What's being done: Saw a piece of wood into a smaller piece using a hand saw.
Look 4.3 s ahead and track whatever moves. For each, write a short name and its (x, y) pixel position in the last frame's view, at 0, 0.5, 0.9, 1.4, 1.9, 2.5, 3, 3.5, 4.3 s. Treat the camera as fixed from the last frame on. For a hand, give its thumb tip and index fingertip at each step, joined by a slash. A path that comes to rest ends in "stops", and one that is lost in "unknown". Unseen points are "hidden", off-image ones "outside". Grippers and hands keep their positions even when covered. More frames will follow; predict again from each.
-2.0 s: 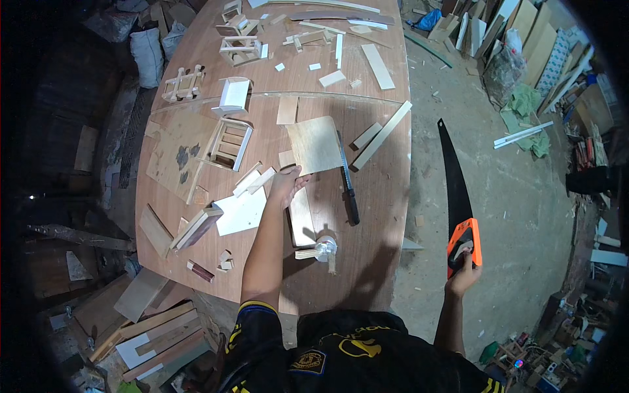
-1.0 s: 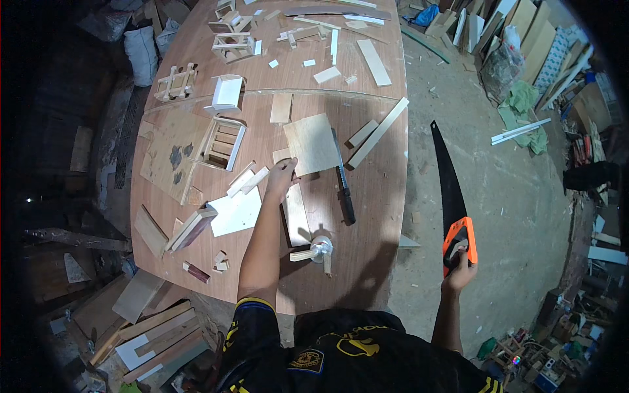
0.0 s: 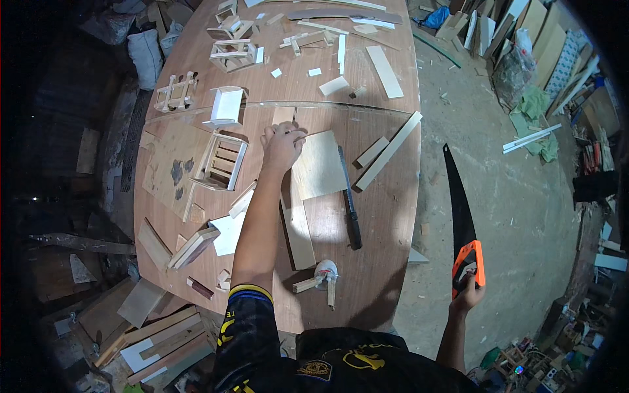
hand saw with orange handle: (463, 226) (463, 226) (462, 225) (472, 232) (488, 265) (466, 358) outside outside (383, 288)
square plywood sheet: (319, 165) (321, 165) (320, 165) (310, 156) (333, 296) (391, 342) (400, 365) (357, 363) (314, 367)
left hand: (302, 143)/(303, 137) (303, 144)/(302, 141) (303, 141)/(300, 138) (281, 141)/(280, 139) (293, 283)/(292, 276) (380, 328)/(378, 322) (401, 356)/(398, 354) (346, 350)/(344, 346) (287, 355)/(287, 353)
right hand: (471, 272)/(469, 271) (471, 272)/(470, 271) (471, 272)/(469, 271) (476, 277)/(477, 276) (478, 303)/(481, 302) (469, 378)/(473, 372) outside outside (379, 308)/(380, 304)

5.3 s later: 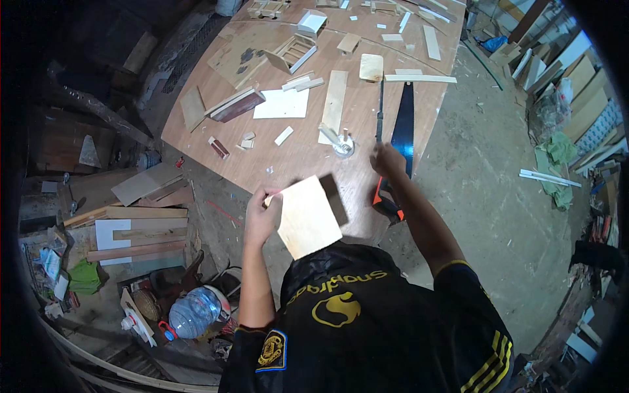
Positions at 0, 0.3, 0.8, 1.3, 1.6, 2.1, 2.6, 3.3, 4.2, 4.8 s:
square plywood sheet: (307, 216) (287, 238) (324, 223) (366, 241) (359, 245) (327, 245) (325, 246) (394, 250) (375, 244) (383, 237)
narrow saw with black handle: (379, 120) (380, 111) (420, 156) (415, 256) (410, 250) (411, 212) (404, 186) (387, 230) (434, 253) (411, 228)
left hand: (278, 195)/(279, 194) (255, 226)/(257, 225) (306, 202)/(307, 201) (373, 222)/(373, 220) (360, 222)/(360, 222) (315, 221)/(315, 221) (311, 221)/(311, 220) (386, 235)/(384, 234) (386, 231)/(392, 219) (392, 223)/(396, 214)
right hand: (373, 160)/(377, 154) (373, 136)/(381, 128) (426, 189)/(429, 173) (396, 280)/(409, 271) (390, 259)/(388, 256) (396, 207)/(399, 214) (390, 182)/(400, 187) (376, 263)/(391, 258) (404, 261)/(405, 263) (388, 261)/(403, 246)

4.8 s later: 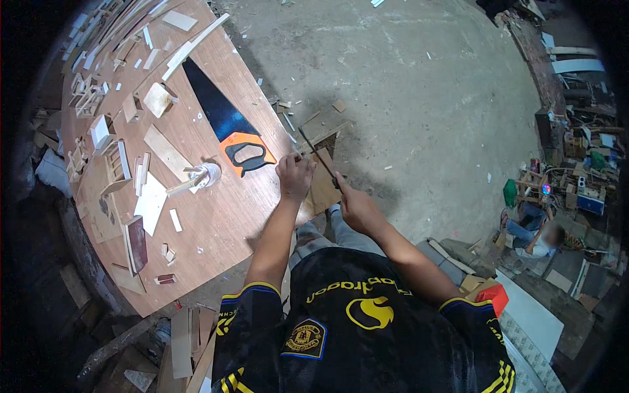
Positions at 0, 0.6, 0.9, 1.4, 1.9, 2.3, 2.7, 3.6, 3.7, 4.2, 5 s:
square plywood sheet: (322, 183) (320, 184) (321, 185) (320, 183) (319, 182) (318, 178) (319, 172) (320, 168) (321, 167) stops
narrow saw with black handle: (320, 159) (310, 155) (310, 156) (312, 159) (310, 157) (311, 157) (309, 156) (308, 157) (308, 157) (305, 153) (305, 152)
left hand: (314, 165)/(308, 156) (312, 166)/(307, 161) (311, 168)/(308, 160) (309, 163)/(307, 163) (309, 162)/(308, 164) (309, 162)/(307, 164) (309, 163)/(308, 162) (301, 161)/(299, 160) (302, 161)/(299, 160) (305, 157)/(289, 146) (302, 154)/(290, 141)
right hand: (344, 198)/(341, 172) (337, 196)/(330, 170) (336, 198)/(330, 171) (324, 190)/(326, 172) (326, 187)/(326, 167) (320, 180)/(324, 171) (318, 176)/(320, 170) (318, 182)/(321, 164) (317, 181)/(320, 160) (314, 175)/(316, 162) (315, 172)/(318, 159)

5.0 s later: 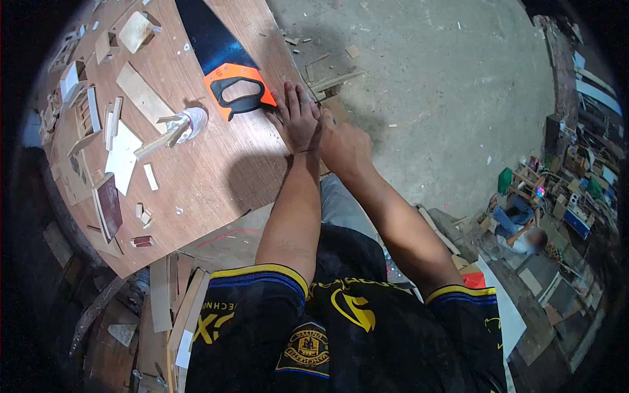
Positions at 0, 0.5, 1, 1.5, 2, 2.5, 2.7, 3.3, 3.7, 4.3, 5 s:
square plywood sheet: (330, 116) (334, 123) (329, 110) (333, 114) (332, 110) (332, 109) (327, 131) (323, 136) (323, 134) (326, 136) (320, 132)
left hand: (310, 103)/(297, 86) (309, 105)/(295, 84) (310, 103)/(297, 83) (308, 102)/(299, 82) (309, 101)/(299, 82) (315, 105)/(300, 82) (313, 103)/(299, 82) (303, 92)/(293, 80) (302, 89)/(287, 75) (302, 89)/(288, 75) (308, 104)/(297, 85)
right hand: (327, 129)/(331, 114) (324, 140)/(326, 115) (322, 121)/(322, 112) (333, 132)/(331, 116) (326, 122)/(329, 122) (310, 129)/(313, 126) (335, 131)/(327, 111) (332, 123)/(333, 118) (333, 129)/(334, 119) (338, 126)/(331, 109) (330, 127)/(325, 110)

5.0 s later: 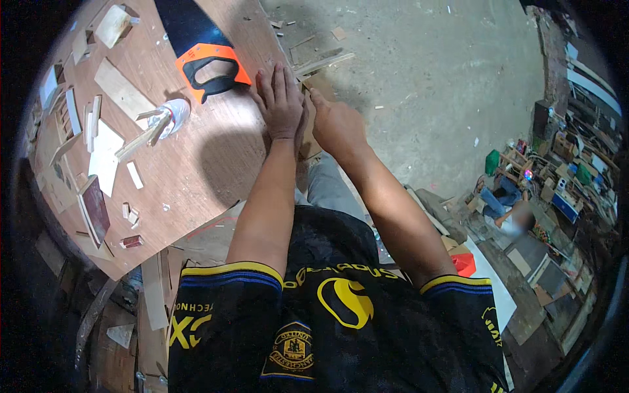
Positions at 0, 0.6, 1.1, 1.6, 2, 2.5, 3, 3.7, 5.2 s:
square plywood sheet: (310, 116) (315, 93) (312, 101) (311, 107) (319, 107) (320, 110) (321, 102) (320, 105) (316, 103)
left hand: (297, 88)/(286, 68) (303, 102)/(288, 79) (302, 97)/(286, 77) (303, 96)/(288, 74) (304, 94)/(289, 70) (305, 97)/(290, 73) (303, 90)/(291, 68) stops
right hand: (321, 111)/(315, 94) (312, 109)/(311, 93) (320, 115)/(319, 106) (320, 109)/(321, 110) (325, 97)/(320, 97) (324, 93)/(318, 90) (331, 120)/(318, 92) (333, 129)/(323, 104) (322, 104)/(316, 93)

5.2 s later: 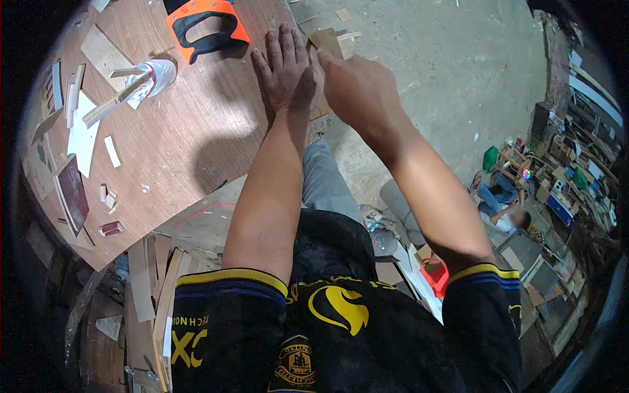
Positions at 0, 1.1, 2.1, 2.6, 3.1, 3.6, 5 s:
narrow saw with black handle: (313, 46) (316, 47) (316, 55) (318, 54) (324, 62) (329, 64) (323, 58)
right hand: (333, 70)/(325, 58) (330, 65)/(327, 63) (340, 80)/(328, 70) (342, 85)/(332, 67) (346, 87)/(332, 70) (358, 94)/(340, 73) (352, 80)/(337, 67)

